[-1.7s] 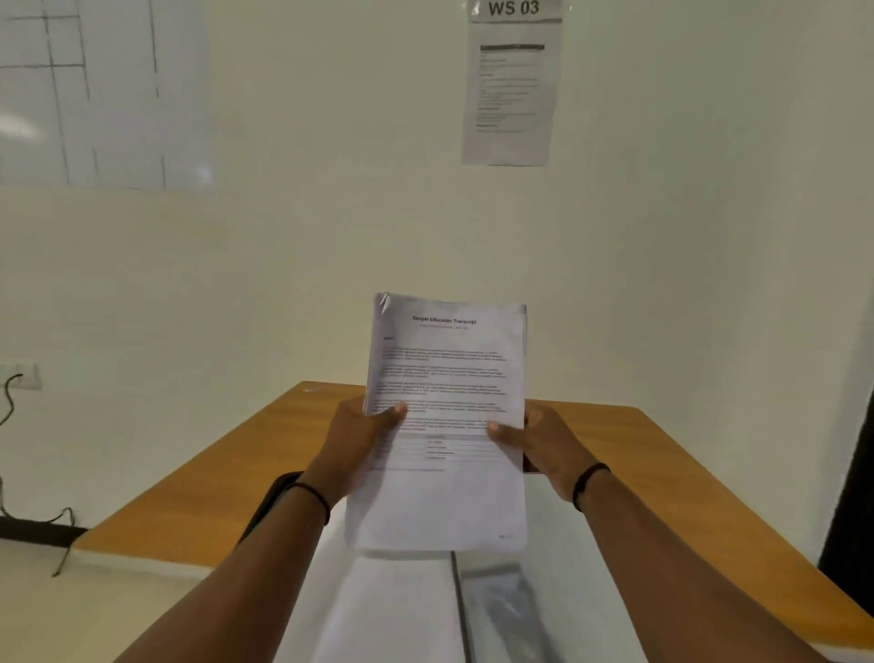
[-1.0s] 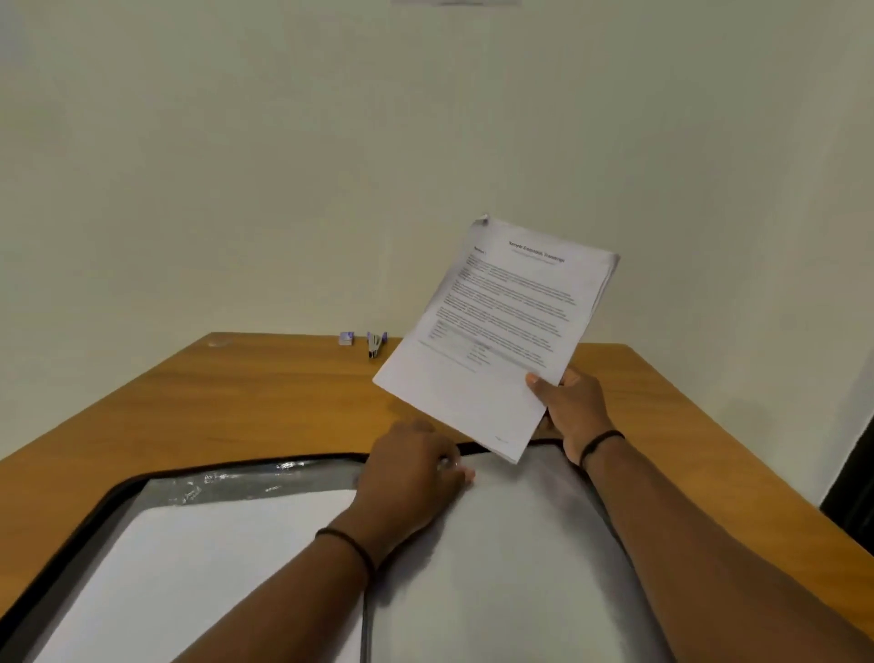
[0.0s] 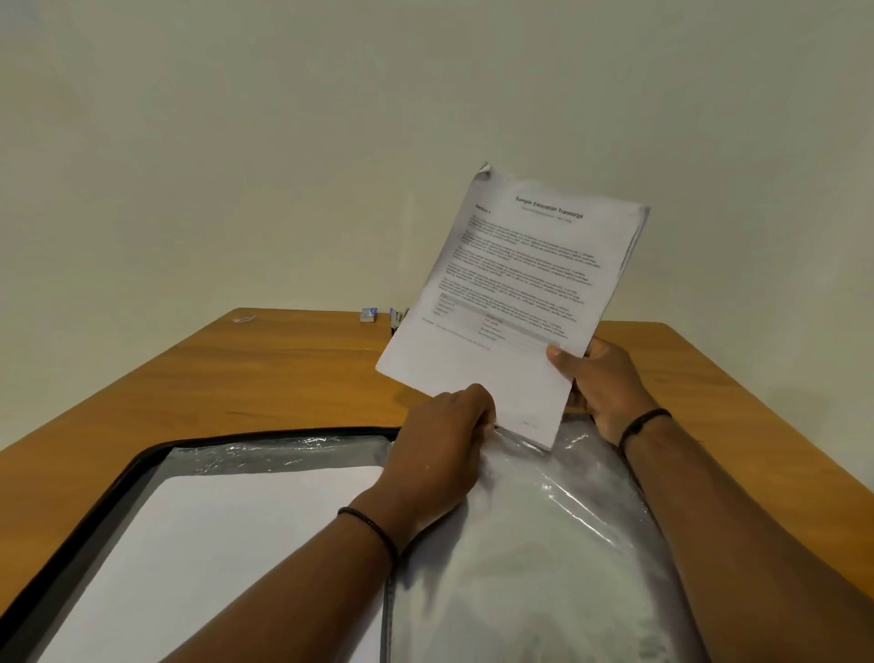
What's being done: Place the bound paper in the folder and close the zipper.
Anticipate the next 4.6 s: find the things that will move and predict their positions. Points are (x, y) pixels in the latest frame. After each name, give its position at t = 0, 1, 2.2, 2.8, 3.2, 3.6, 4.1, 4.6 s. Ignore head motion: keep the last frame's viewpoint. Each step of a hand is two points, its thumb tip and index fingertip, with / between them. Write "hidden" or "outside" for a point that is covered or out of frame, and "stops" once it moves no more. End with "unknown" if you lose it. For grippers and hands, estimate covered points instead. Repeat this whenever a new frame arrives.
stapled white printed document: (519, 301) (515, 349) (513, 341) (511, 349) (497, 380) (487, 387) (496, 412) (505, 447)
left hand: (468, 426)/(486, 428) (441, 427)/(414, 437) (426, 433)/(400, 437) (417, 391)/(400, 401) (417, 403)/(406, 406) (508, 432)/(483, 434) (502, 444)/(485, 441) (503, 448)/(485, 441)
right hand: (551, 347)/(548, 335) (553, 380)/(545, 368) (559, 382)/(543, 363) (554, 379)/(542, 364) (549, 384)/(540, 375) (544, 388)/(533, 377) (535, 385)/(536, 392) (530, 381)/(539, 402)

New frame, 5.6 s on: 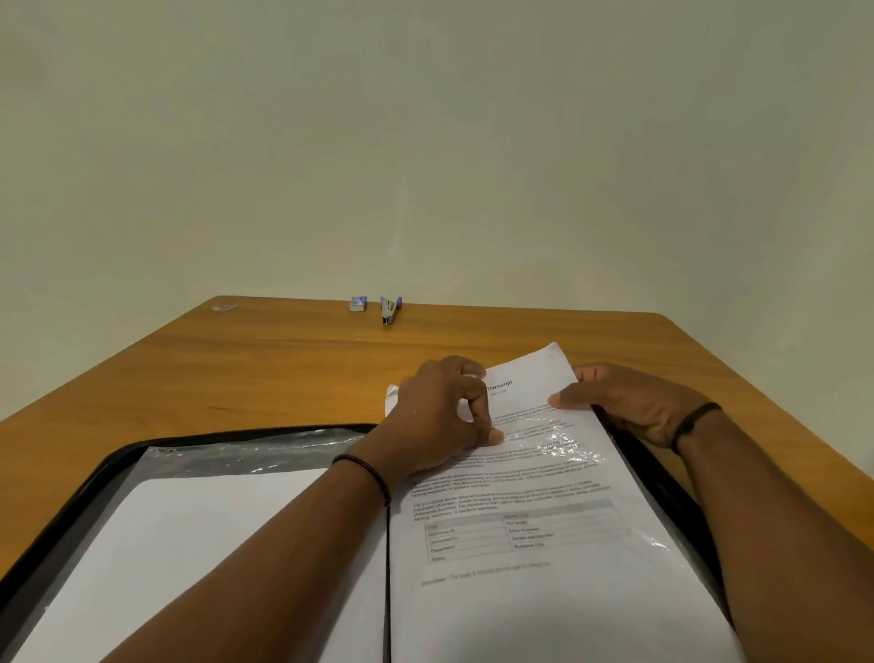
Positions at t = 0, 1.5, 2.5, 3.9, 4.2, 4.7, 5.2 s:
stapled white printed document: (530, 499) (543, 557) (543, 557) (535, 558) (163, 618) (218, 600) (210, 536)
left hand: (503, 440)/(481, 430) (489, 414)/(479, 416) (493, 400)/(479, 401) (343, 452)/(318, 487) (57, 367)/(167, 469) (114, 483)/(109, 487) (167, 437)/(117, 468)
right hand: (549, 402)/(533, 401) (554, 361)/(545, 376) (556, 353)/(551, 363) (571, 414)/(549, 413) (211, 309)/(266, 392) (300, 502)/(347, 446) (307, 452)/(342, 407)

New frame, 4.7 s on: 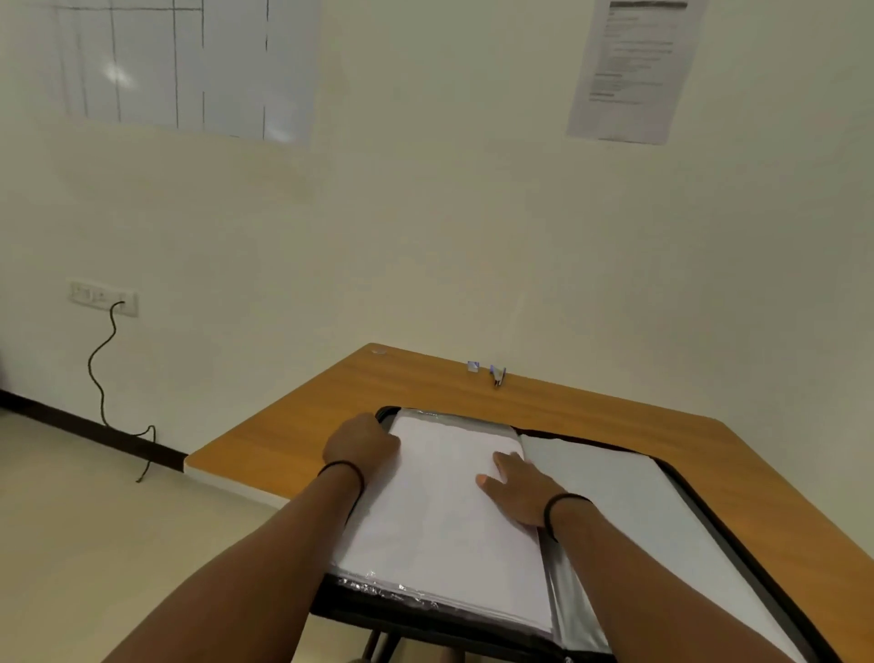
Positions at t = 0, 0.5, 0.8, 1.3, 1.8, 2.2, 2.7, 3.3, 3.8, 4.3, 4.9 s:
stapled white printed document: (444, 513) (445, 476) (445, 476) (548, 412) hidden hidden hidden hidden hidden hidden hidden
black zippered document folder: (544, 533) (544, 533) (524, 501) (563, 478) (641, 499) (591, 477) (594, 459) (601, 451) (601, 451) (601, 454) (562, 450)
left hand: (383, 440)/(377, 443) (394, 425)/(360, 437) (394, 415)/(373, 434) (515, 335)/(539, 364) (617, 472)/(591, 443) (589, 464)/(572, 434) (552, 422)/(546, 416) (521, 432)/(516, 459) (508, 493)/(514, 502) (515, 494)/(514, 501) (444, 451)/(433, 455)
right hand: (481, 475)/(498, 454) (474, 452)/(489, 432) (475, 443)/(488, 425) (558, 320)/(515, 360) (694, 456)/(704, 450) (633, 463)/(645, 473) (629, 441)/(630, 455) (538, 465)/(552, 493) (521, 508)/(538, 504) (537, 495)/(534, 499) (650, 521)/(647, 540)

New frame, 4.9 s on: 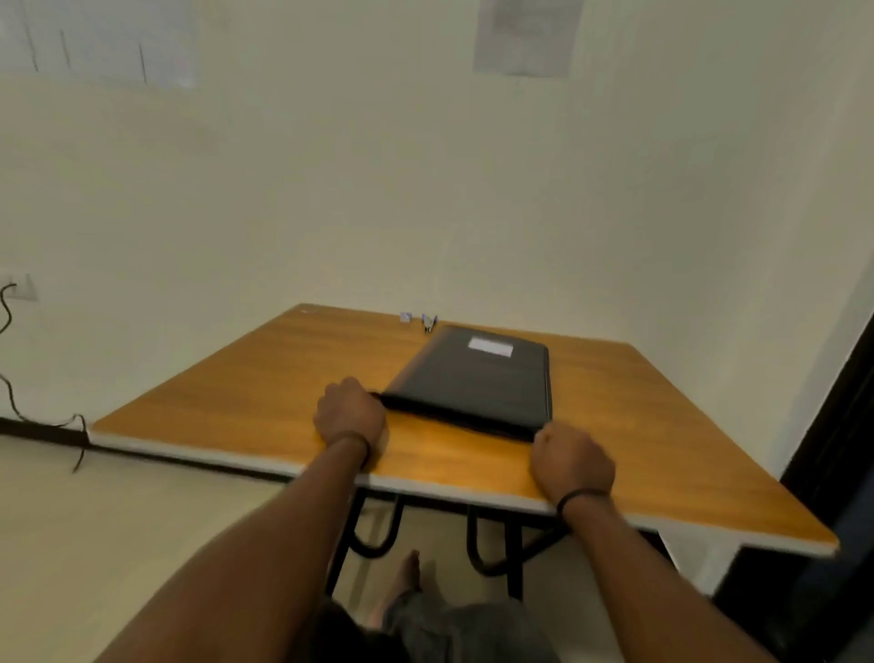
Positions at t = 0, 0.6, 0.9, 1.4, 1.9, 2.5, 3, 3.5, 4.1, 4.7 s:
black zippered document folder: (478, 379) (461, 391) (457, 387) (459, 389) (454, 387) (458, 390) (445, 392) (440, 393) (421, 396) (420, 404)
left hand: (364, 391)/(354, 396) (469, 458)/(465, 398) (457, 441)/(467, 407) (465, 448)/(468, 411) (495, 432)/(471, 425) (436, 433)/(430, 420) (491, 427)/(492, 396) (482, 420)/(460, 418) (528, 372)/(499, 364) (526, 376)/(503, 365)
right hand: (547, 426)/(547, 443) (489, 456)/(496, 470) (482, 448)/(495, 465) (538, 417)/(537, 432) (519, 423)/(526, 443) (552, 420)/(555, 440) (549, 429)/(552, 449) (578, 426)/(580, 443) (567, 416)/(574, 428) (546, 362)/(546, 373)

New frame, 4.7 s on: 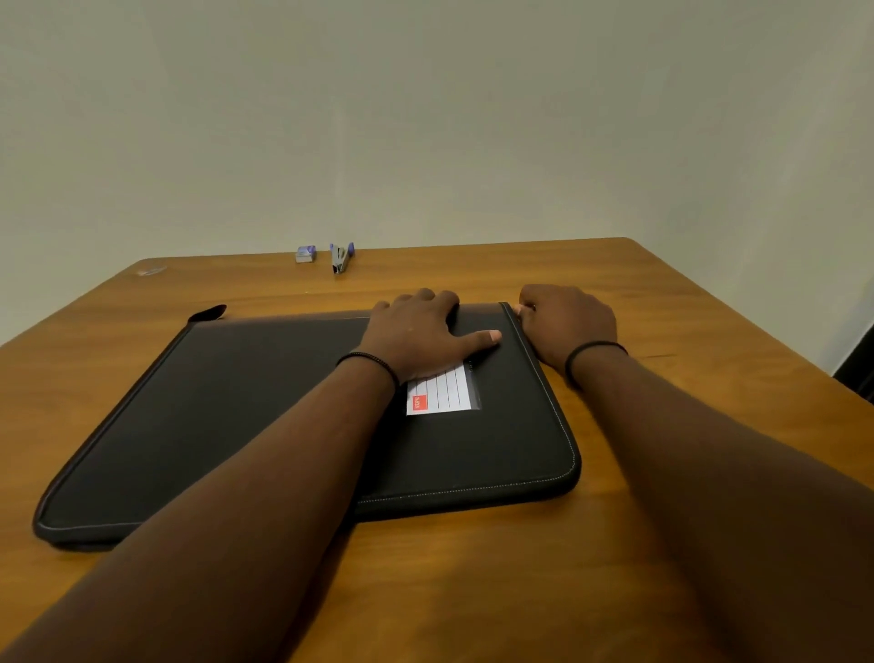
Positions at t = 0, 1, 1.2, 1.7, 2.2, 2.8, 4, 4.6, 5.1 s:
black zippered document folder: (328, 406) (328, 406) (326, 407) (298, 445) (376, 253) (351, 416) (515, 306) (487, 296) (481, 295)
left hand: (495, 329)/(456, 311) (405, 364)/(379, 366) (263, 392)/(209, 390) (329, 478)/(292, 406) (209, 385)/(242, 296) (227, 314)/(241, 338) (472, 414)/(520, 356) (383, 338)/(402, 298) (393, 332)/(383, 295)
right hand: (523, 297)/(526, 314) (550, 349)/(567, 393) (559, 373)/(576, 432) (483, 443)/(504, 449) outside/(539, 137) (181, 548)/(279, 350) (590, 305)/(581, 322) (491, 328)/(492, 343) (422, 341)/(466, 295)

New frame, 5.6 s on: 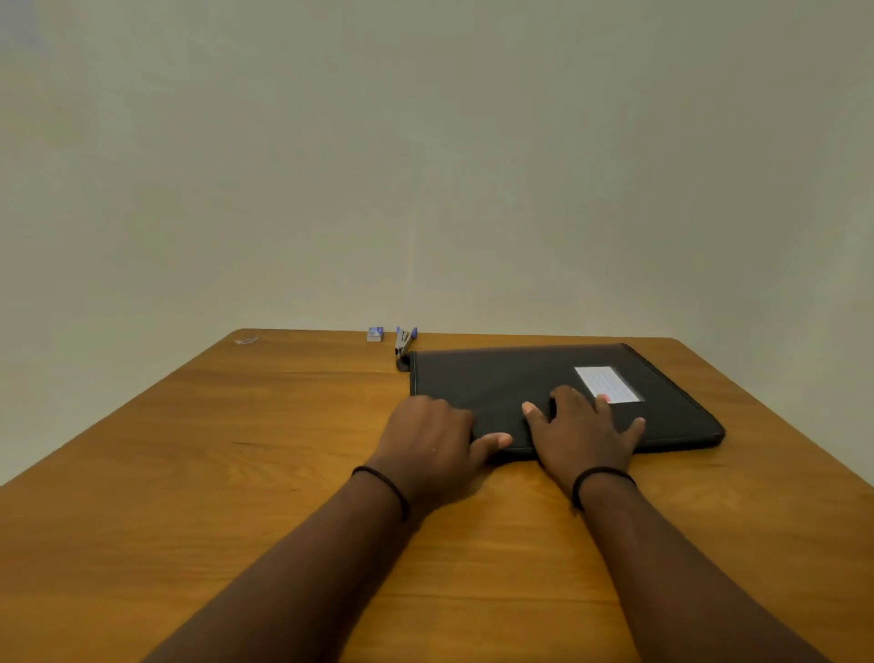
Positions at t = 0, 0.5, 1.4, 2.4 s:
black zippered document folder: (546, 398) (545, 398) (527, 413) (505, 395)
left hand: (506, 430)/(456, 442) (444, 378)/(429, 352) (458, 416)/(409, 441) (440, 395)/(424, 364)
right hand: (528, 402)/(547, 403) (534, 405)/(542, 405) (477, 408)/(508, 385) (454, 395)/(470, 371)

